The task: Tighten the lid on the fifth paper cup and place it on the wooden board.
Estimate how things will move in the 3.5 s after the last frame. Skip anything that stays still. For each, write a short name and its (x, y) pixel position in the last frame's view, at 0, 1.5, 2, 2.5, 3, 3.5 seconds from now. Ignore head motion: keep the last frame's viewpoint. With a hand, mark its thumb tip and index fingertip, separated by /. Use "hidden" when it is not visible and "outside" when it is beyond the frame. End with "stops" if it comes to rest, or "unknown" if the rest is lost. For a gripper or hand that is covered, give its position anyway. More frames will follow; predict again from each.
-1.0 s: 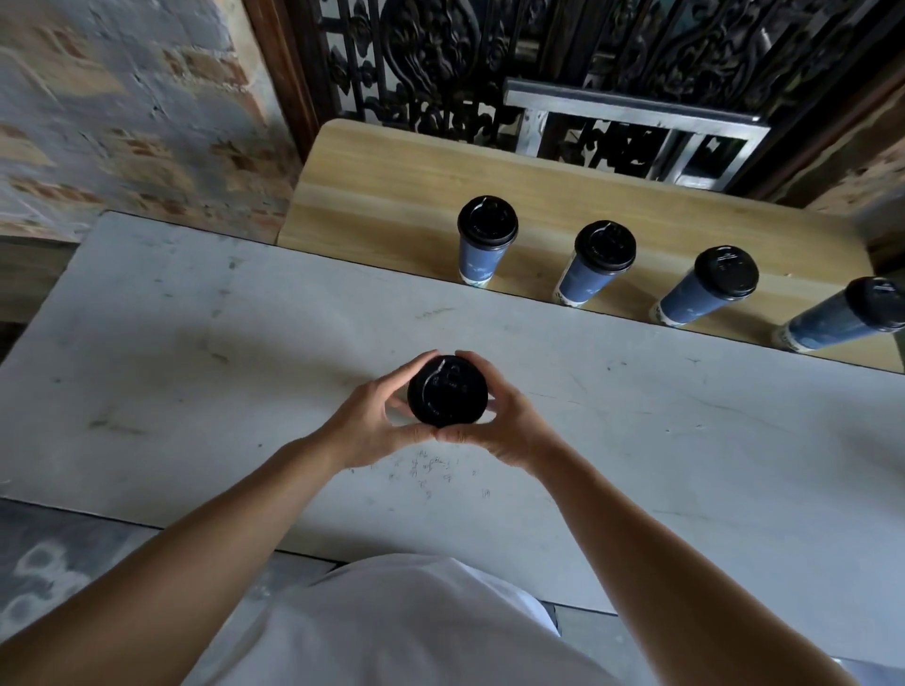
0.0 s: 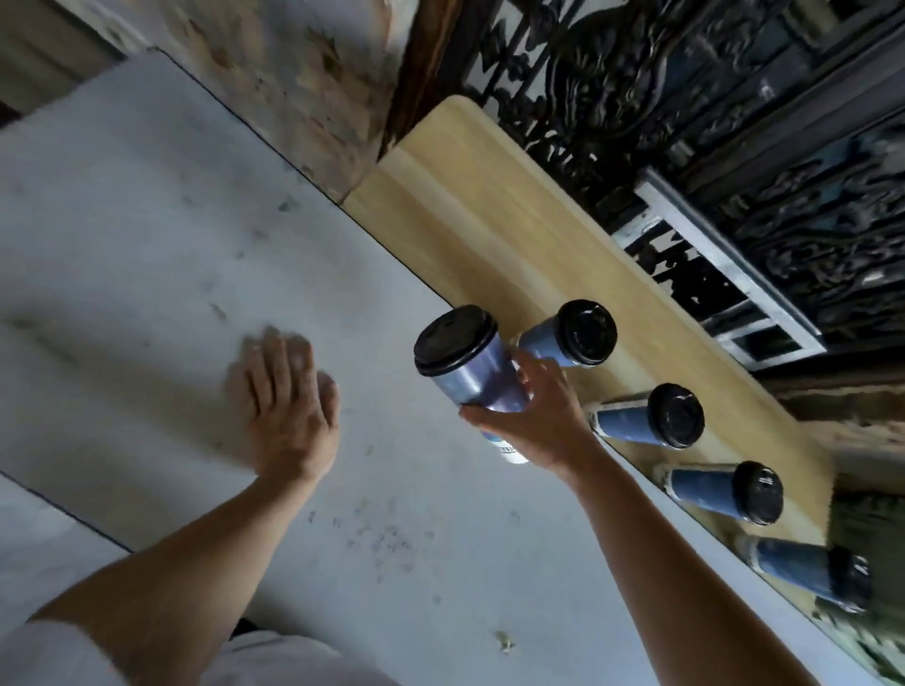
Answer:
blue paper cup with black lid: (478, 376) (470, 244) (468, 244) (461, 181) (446, 222) (443, 231)
right hand: (464, 414)/(489, 363) (487, 257)/(480, 216) (465, 276)/(488, 225) (435, 208)/(464, 182) (416, 247)/(441, 224) (407, 277)/(435, 248)

